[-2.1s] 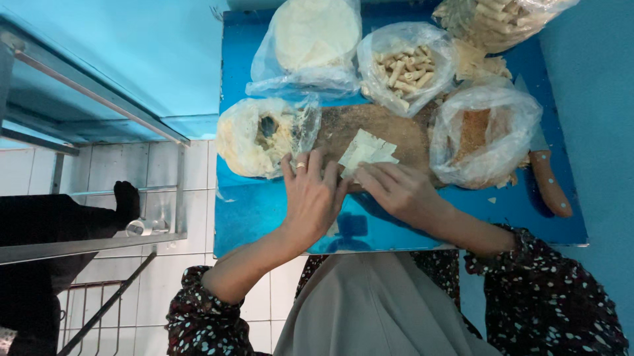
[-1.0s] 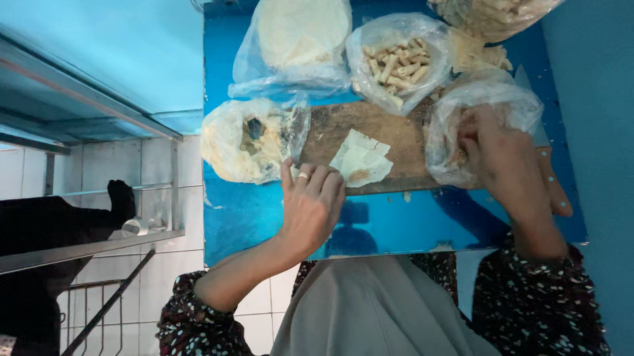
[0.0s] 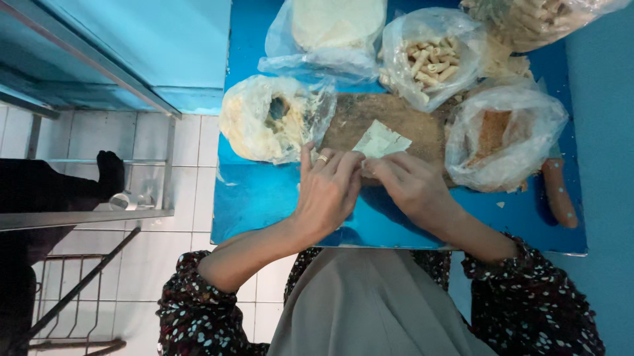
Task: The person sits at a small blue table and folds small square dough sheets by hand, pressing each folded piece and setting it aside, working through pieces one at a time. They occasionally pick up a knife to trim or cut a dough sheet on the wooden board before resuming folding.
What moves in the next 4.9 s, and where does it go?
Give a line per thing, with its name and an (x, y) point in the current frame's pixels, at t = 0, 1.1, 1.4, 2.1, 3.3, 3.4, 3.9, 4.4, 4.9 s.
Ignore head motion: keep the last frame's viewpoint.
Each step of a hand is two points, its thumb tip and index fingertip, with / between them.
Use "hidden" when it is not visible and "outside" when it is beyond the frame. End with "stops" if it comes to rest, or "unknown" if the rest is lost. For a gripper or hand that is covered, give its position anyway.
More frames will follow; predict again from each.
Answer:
left hand: (356, 172)/(360, 160) (367, 174)/(379, 163) (369, 174)/(375, 168) (373, 185)/(374, 171) (373, 167)/(374, 157) (372, 166)/(373, 157) (377, 167)/(378, 154) (374, 161)/(377, 153) (374, 163)/(371, 158)
right hand: (378, 183)/(373, 166) (403, 169)/(411, 140) (396, 171)/(404, 147) (395, 170)/(392, 164) (395, 160)/(396, 147) (396, 164)/(398, 149) (394, 154)/(399, 141) (388, 162)/(393, 152) (391, 160)/(395, 146)

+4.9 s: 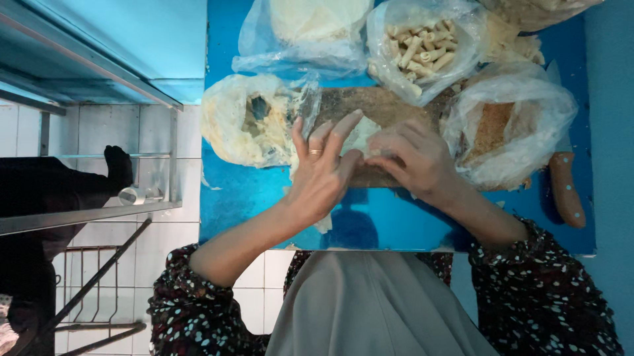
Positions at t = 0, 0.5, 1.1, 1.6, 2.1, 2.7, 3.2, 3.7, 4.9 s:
kitchen knife with brown handle: (562, 149) (562, 149) (562, 149) (562, 149) (562, 149) (562, 149) (562, 149) (562, 149) (432, 215)
small square dough sheet: (362, 146) (360, 147) (361, 144) (358, 139) (366, 124) (383, 110) (379, 137) (384, 171) (388, 178)
left hand: (356, 164)/(353, 159) (357, 161)/(354, 157) (357, 158)/(353, 150) (358, 154)/(355, 124) (359, 161)/(353, 126) (357, 161)/(353, 127) (375, 165)/(366, 128) (371, 179)/(367, 172) (393, 185)/(385, 176)
right hand: (373, 163)/(375, 148) (372, 157)/(375, 144) (371, 150)/(373, 139) (367, 143)/(367, 137) (371, 111)/(377, 86) (392, 118)/(403, 77) (394, 144)/(396, 96) (403, 191)/(409, 155) (465, 263)/(490, 234)

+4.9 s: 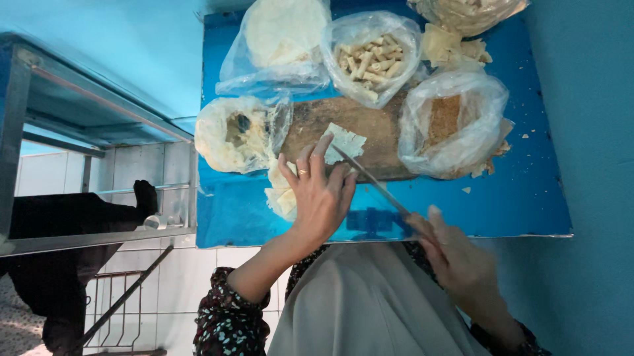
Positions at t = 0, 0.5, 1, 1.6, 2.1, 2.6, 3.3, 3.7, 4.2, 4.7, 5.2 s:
kitchen knife with brown handle: (394, 202) (405, 211) (406, 217) (407, 220) (411, 215) (427, 205) (407, 210) (402, 214) (403, 216) (411, 220) (535, 156)
left hand: (353, 177)/(346, 169) (355, 176)/(346, 171) (356, 176)/(350, 173) (355, 180)/(349, 172) (355, 190)/(351, 179) (354, 173)/(360, 155) (345, 179)/(341, 171) (344, 180)/(344, 169) (341, 183)/(346, 170) (337, 183)/(339, 174) (388, 68)/(396, 52)
right hand: (426, 243)/(438, 209) (428, 251)/(431, 219) (426, 257)/(424, 224) (433, 260)/(424, 227) (437, 259)/(435, 225) (451, 243)/(463, 209) (433, 245)/(443, 211) (429, 250)/(432, 217) (427, 252)/(429, 217) (444, 261)/(438, 226) (538, 189)/(569, 156)

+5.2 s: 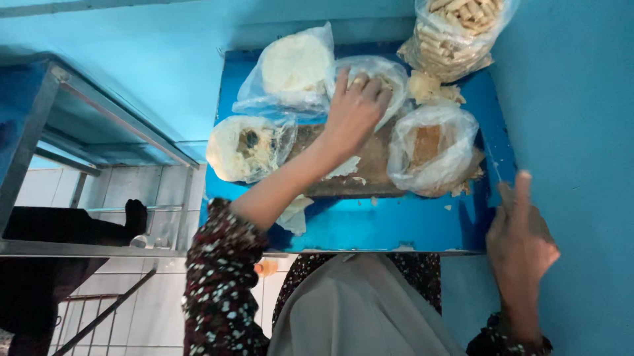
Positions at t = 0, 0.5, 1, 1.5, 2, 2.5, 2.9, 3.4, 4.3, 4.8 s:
kitchen knife with brown handle: (501, 181) (483, 158) stops
left hand: (379, 100)/(385, 88) (321, 139)/(314, 132) (318, 170)/(315, 159) (317, 170)/(315, 147) (309, 168)/(308, 155) (309, 169)/(309, 160) (312, 167)/(314, 154) (305, 167)/(311, 143) (322, 162)/(321, 142) (320, 163)/(325, 147)
right hand: (504, 206)/(524, 175) (492, 171)/(528, 132) (419, 145)/(425, 132) (419, 144)/(431, 123) (323, 165)/(323, 157) (346, 167)/(335, 149) (411, 152)/(414, 139) (376, 151)/(383, 142) (346, 159)/(348, 141) (341, 160)/(341, 140)

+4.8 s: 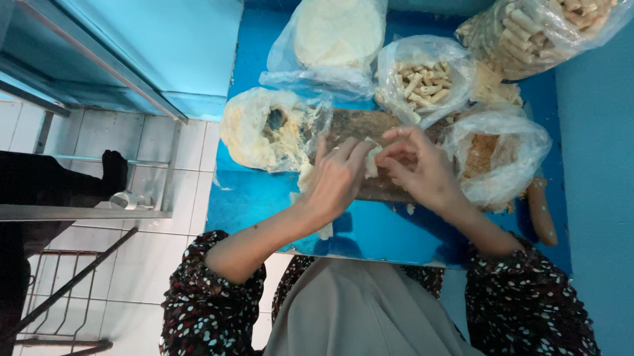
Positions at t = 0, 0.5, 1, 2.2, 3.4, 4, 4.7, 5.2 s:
left hand: (361, 163)/(371, 146) (356, 174)/(358, 173) (357, 175)/(359, 172) (357, 177)/(360, 175) (365, 172)/(361, 162) (363, 165)/(359, 163) (354, 162)/(358, 151) (360, 161)/(359, 159)
right hand: (385, 163)/(389, 138) (396, 152)/(400, 131) (390, 157)/(392, 136) (385, 156)/(390, 135) (380, 160)/(385, 131) (373, 163)/(377, 149) stops

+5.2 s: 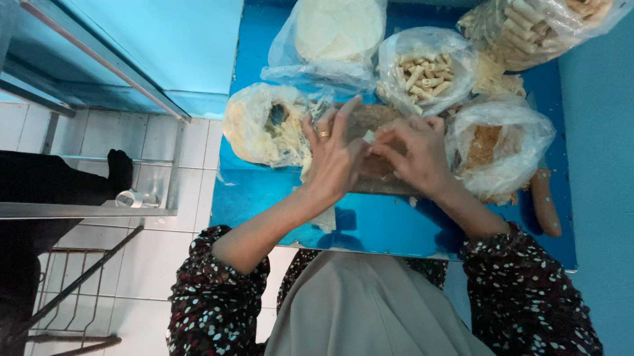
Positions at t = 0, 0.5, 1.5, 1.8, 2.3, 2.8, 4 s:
small square dough sheet: (369, 140) (369, 138) (361, 137) (380, 136) (378, 147) (383, 144) (373, 139)
left hand: (362, 153)/(361, 150) (359, 152)/(359, 145) (327, 119)/(344, 88) (365, 137)/(377, 117) (372, 145)/(373, 134) (370, 144)/(368, 135) (367, 143)/(368, 136)
right hand: (376, 150)/(380, 138) (375, 145)/(377, 135) (365, 138)/(359, 115) (387, 134)/(380, 103) (384, 151)/(377, 119) (379, 153)/(382, 107) (382, 143)/(393, 99)

